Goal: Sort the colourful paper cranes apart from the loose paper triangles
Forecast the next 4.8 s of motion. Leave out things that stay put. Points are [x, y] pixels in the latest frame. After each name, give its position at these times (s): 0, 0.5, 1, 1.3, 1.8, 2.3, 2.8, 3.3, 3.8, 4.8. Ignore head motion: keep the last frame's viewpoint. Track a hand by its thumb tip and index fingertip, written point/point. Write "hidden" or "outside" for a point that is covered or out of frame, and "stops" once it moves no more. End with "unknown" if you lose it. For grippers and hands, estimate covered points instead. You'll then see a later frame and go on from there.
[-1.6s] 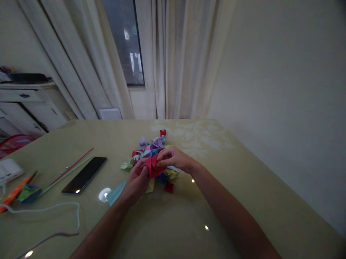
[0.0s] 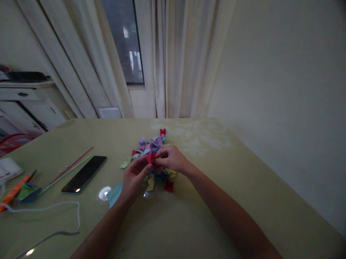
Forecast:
left hand: [152, 165]/[150, 156] [152, 164]/[150, 154] [149, 162]/[146, 152] [146, 161]/[143, 152] [148, 161]/[144, 152] [151, 164]/[143, 156] [151, 165]/[147, 155] stops

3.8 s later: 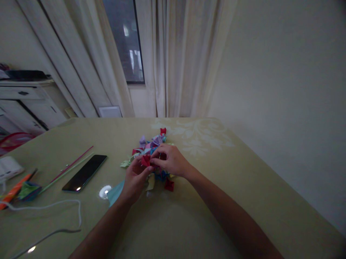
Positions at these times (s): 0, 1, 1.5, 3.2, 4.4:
red paper crane: [145, 160] [146, 159] [147, 159] [209, 159] [200, 155]
left hand: [153, 167]/[149, 157] [152, 166]/[148, 155] [150, 162]/[148, 153] [198, 180]/[206, 174] [158, 169]/[164, 164]
right hand: [150, 161]/[151, 161] [153, 157]/[152, 156] [156, 149]/[157, 150] [210, 157]/[212, 161] [198, 161]/[193, 158]

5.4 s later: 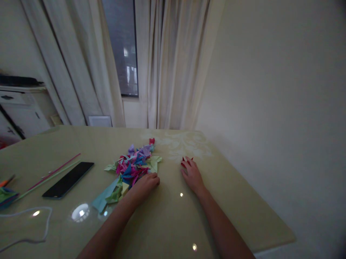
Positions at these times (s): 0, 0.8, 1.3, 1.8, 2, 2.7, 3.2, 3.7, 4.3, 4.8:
red paper crane: [186, 161] [184, 162] [190, 161] [190, 161] [190, 161] [190, 161] [190, 161] [188, 163] [177, 170] [170, 177]
light blue paper triangle: hidden [149, 155] [174, 169] [172, 174] [175, 170] [197, 162] [188, 164] [184, 198] [186, 208] [186, 208]
light green paper pinwheel: [155, 163] [143, 148] [167, 167] [167, 167] [167, 169] [178, 135] [173, 151] stops
left hand: [154, 183]/[157, 187] [144, 165]/[139, 163] [163, 184]/[169, 182] [163, 181]/[170, 174] [161, 178]/[167, 174] [172, 126]/[170, 128] [184, 159]/[181, 161] [175, 202]/[178, 197] [178, 202]/[182, 199] [147, 150]/[148, 147]
right hand: [182, 169]/[180, 162] [182, 166]/[180, 159] [177, 167]/[177, 158] [177, 168]/[175, 161] [180, 165]/[179, 160] [203, 157]/[202, 158] [195, 157]/[193, 160] [187, 163]/[190, 156] [178, 175]/[172, 170] [170, 183]/[168, 177]

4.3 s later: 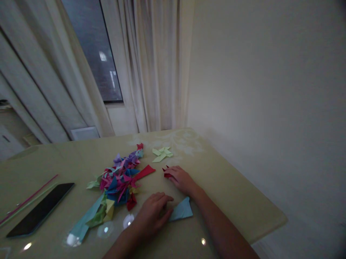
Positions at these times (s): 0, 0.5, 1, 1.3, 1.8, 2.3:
red paper crane: [168, 173] [160, 182] stops
left hand: [169, 208]/[174, 203] [133, 157]/[135, 153] [163, 161]/[163, 160] [165, 167]/[166, 167] [162, 169]/[165, 169] [153, 166]/[156, 161]
right hand: [169, 178]/[163, 174] [161, 188]/[159, 182] [165, 169]/[166, 160] [169, 164]/[173, 159] [167, 166]/[171, 166] [170, 163]/[173, 165]

